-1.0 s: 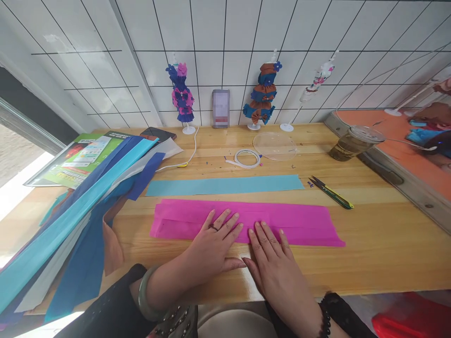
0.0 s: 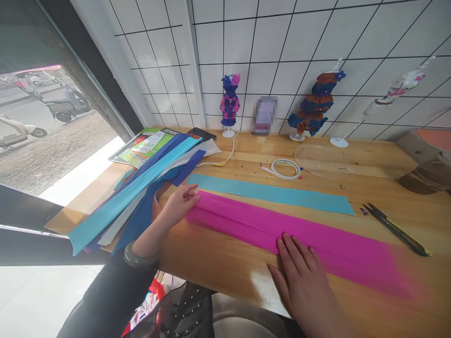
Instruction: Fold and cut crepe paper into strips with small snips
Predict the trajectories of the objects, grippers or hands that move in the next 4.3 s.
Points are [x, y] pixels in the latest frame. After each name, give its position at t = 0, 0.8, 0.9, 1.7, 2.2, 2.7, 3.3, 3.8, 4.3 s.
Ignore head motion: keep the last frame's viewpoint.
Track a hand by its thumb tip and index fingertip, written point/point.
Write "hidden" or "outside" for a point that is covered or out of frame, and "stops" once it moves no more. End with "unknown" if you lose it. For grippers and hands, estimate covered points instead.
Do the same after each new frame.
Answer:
left hand: [200, 195]/[197, 185] [201, 202]/[200, 193] [201, 203]/[200, 193] [199, 204]/[201, 195] [200, 214]/[208, 214] [223, 237]/[226, 215] [223, 238]/[227, 217] [224, 240]/[218, 214] [216, 238]/[203, 210]
right hand: [270, 267]/[276, 243] [271, 269]/[276, 244] [271, 269]/[277, 244] [272, 267]/[277, 244] [275, 267]/[279, 244] [285, 269]/[288, 247] [228, 255]/[230, 229] [259, 265]/[270, 239] [273, 269]/[284, 245]

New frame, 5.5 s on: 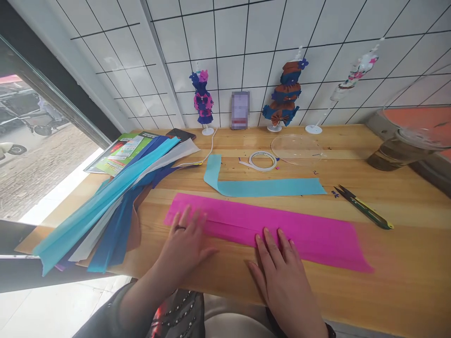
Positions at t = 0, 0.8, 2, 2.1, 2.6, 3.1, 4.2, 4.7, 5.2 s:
black and yellow snips: [364, 207] [364, 207] [312, 234] [310, 239] [296, 235] [290, 233] stops
left hand: [218, 249]/[209, 216] [247, 226]/[244, 226] [257, 223]/[251, 220] stops
right hand: [251, 262]/[256, 238] [253, 265]/[255, 240] [308, 238]/[299, 228] [302, 244]/[294, 233] [292, 241]/[285, 231] [285, 239]/[280, 231] stops

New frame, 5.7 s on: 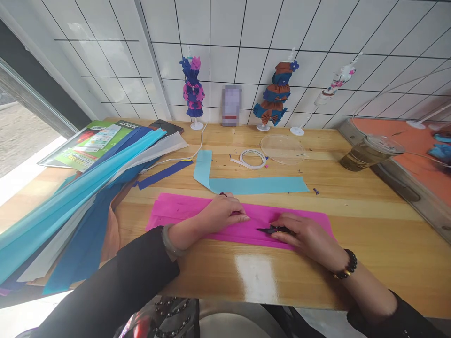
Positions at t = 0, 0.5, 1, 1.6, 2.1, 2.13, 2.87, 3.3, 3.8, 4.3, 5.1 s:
black and yellow snips: [279, 230] [279, 231] [277, 230] [277, 231] [277, 230] [277, 230] [276, 229] [274, 230] [272, 230] [270, 230] [267, 230]
right hand: [274, 236]/[270, 230] [274, 236]/[269, 230] [271, 236]/[267, 229] [270, 237]/[266, 230] [271, 236]/[267, 232] [271, 236]/[268, 232] [269, 237]/[267, 230] [266, 238]/[264, 230] [266, 236]/[264, 231] [261, 235]/[271, 237] [258, 235]/[263, 234]

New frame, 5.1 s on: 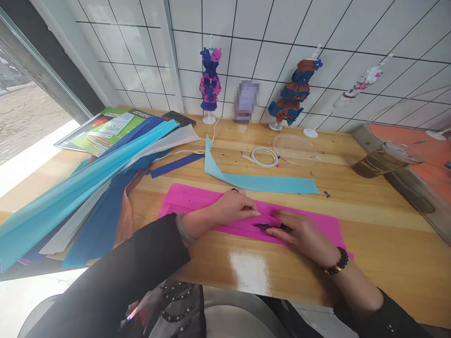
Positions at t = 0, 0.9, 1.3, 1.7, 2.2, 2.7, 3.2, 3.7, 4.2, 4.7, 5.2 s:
black and yellow snips: [278, 226] [276, 227] [276, 227] [272, 227] [273, 227] [269, 226] [269, 227] [266, 225] [265, 225] [264, 226] [269, 228]
right hand: [269, 231]/[273, 230] [268, 230]/[265, 222] [268, 229]/[266, 223] [264, 230]/[262, 223] [264, 231]/[263, 223] [260, 230]/[259, 222] [260, 231]/[258, 221] [258, 229]/[254, 221] [257, 229]/[255, 224] [256, 228]/[259, 228] [260, 232]/[262, 223]

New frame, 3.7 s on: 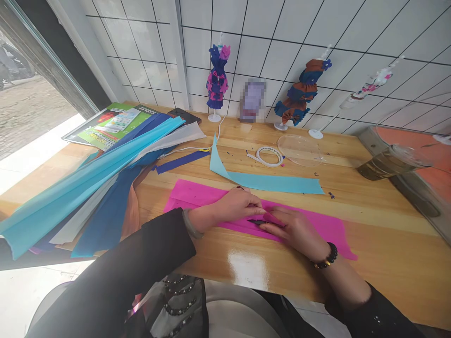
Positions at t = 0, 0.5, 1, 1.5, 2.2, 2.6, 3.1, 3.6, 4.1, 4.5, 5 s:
magenta crepe paper sheet: [255, 217] [255, 217] [254, 217] [256, 216] [267, 216] stops
black and yellow snips: [271, 223] [270, 223] [269, 223] [274, 226] [282, 226] [280, 225] [279, 224] [279, 225] [277, 224] stops
left hand: [264, 211]/[254, 216] [264, 212]/[253, 215] [265, 212]/[254, 216] [260, 210]/[254, 211] [254, 214]/[252, 215] stops
right hand: [262, 227]/[259, 219] [262, 227]/[259, 222] [261, 225]/[263, 226] [265, 229]/[266, 221] [277, 229]/[273, 225] [274, 228]/[268, 222] [274, 227]/[269, 225] [274, 228]/[267, 224] [272, 228]/[265, 225] [270, 228]/[263, 224] [271, 229]/[261, 222]

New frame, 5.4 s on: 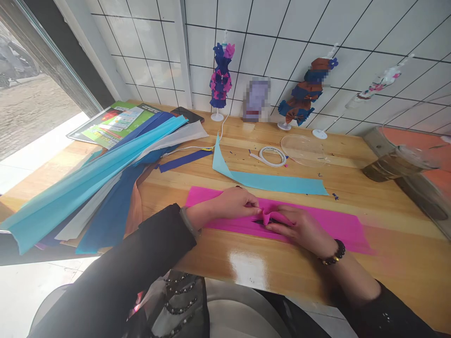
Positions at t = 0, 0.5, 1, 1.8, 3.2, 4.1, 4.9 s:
black and yellow snips: [275, 223] [274, 223] [281, 223] [290, 233] [274, 223] [272, 223] [270, 222]
right hand: [269, 228]/[262, 222] [269, 226]/[266, 227] [277, 229]/[272, 223] [286, 241]/[277, 227] [269, 228]/[265, 221] [267, 227]/[264, 222] [264, 227]/[262, 222]

